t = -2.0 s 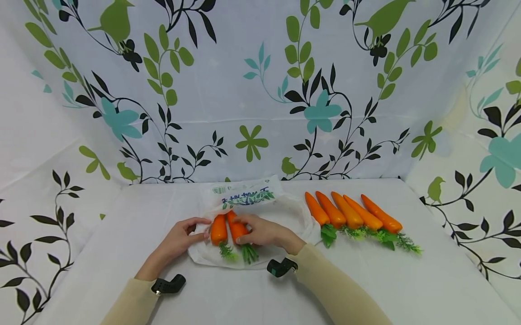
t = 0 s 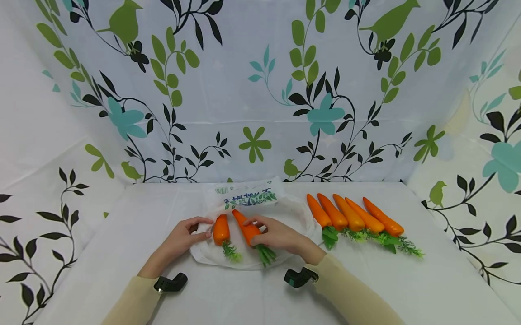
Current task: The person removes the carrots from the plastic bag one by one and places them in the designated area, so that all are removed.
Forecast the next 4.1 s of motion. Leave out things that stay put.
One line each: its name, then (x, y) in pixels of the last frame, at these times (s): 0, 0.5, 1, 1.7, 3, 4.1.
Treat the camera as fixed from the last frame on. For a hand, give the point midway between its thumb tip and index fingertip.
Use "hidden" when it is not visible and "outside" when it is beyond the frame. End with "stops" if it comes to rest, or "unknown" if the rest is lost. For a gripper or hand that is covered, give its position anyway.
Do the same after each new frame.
orange carrot with straight green stalks: (248, 229) (258, 230) (275, 231) (305, 232) (383, 212) (396, 213)
right hand: (243, 234) (254, 235) (272, 235) (302, 236) (378, 215) (395, 217)

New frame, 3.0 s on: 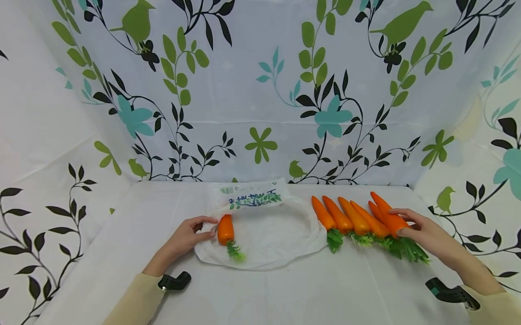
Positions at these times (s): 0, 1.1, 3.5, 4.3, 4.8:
orange carrot with straight green stalks: (390, 216) (403, 218) (407, 220) stops
right hand: (384, 220) (401, 222) (385, 213) (329, 229) (294, 228)

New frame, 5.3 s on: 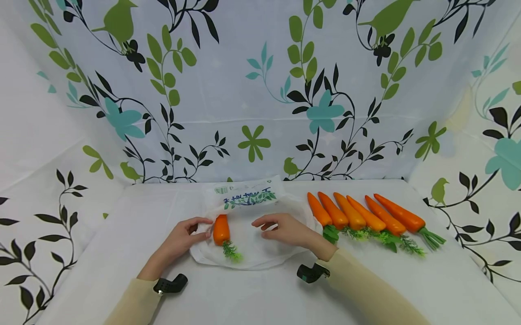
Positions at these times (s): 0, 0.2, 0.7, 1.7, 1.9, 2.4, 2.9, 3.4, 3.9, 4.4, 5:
orange carrot with feathery light green leaves: (221, 228) (221, 228) (221, 228) (221, 228) (220, 229) (224, 228) (223, 229) (223, 230) (226, 229) (226, 228) (233, 229)
right hand: (254, 229) (246, 226) (228, 224) (217, 227) (216, 227) (220, 226) (219, 228) (215, 231) (217, 233) (220, 229) (232, 231)

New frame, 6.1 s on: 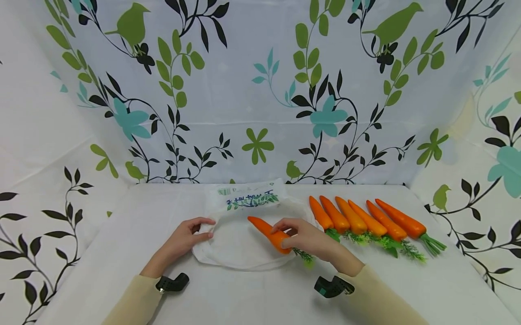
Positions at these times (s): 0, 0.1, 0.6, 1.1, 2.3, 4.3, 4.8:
orange carrot with feathery light green leaves: (271, 235) (275, 235) (297, 235) (322, 233) (392, 206) (406, 212) (407, 212)
right hand: (273, 238) (277, 239) (301, 240) (328, 238) (392, 211) (403, 213) (408, 209)

